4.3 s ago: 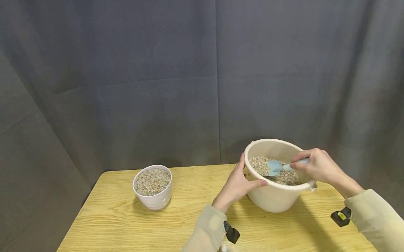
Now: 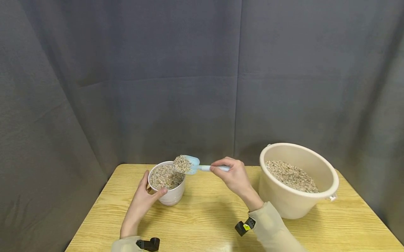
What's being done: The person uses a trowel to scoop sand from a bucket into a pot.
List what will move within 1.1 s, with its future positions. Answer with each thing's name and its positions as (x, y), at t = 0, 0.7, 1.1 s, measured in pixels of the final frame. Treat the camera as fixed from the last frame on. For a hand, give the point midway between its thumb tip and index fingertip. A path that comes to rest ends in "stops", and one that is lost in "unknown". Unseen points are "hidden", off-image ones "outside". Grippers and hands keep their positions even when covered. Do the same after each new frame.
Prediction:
light blue trowel: (198, 167) (185, 170) (183, 167)
right hand: (211, 165) (196, 166) (194, 163)

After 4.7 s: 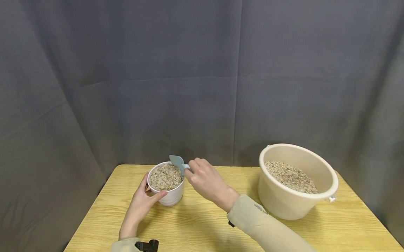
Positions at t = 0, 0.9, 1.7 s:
light blue trowel: (182, 166) (183, 164) (202, 155)
right hand: (192, 169) (194, 166) (214, 153)

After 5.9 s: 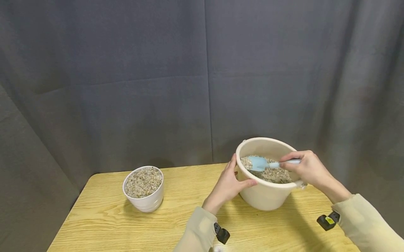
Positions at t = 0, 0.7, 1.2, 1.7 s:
light blue trowel: (267, 165) (276, 162) (278, 160) (266, 156)
right hand: (276, 162) (287, 163) (291, 161) (278, 158)

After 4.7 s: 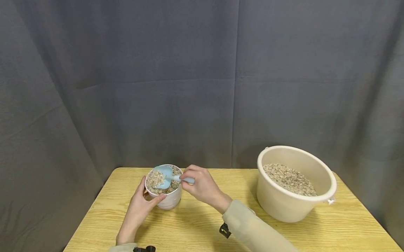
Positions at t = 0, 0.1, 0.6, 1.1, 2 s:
light blue trowel: (172, 178) (172, 178) (173, 178) (177, 177) (184, 173)
right hand: (184, 178) (184, 178) (185, 178) (191, 179) (197, 174)

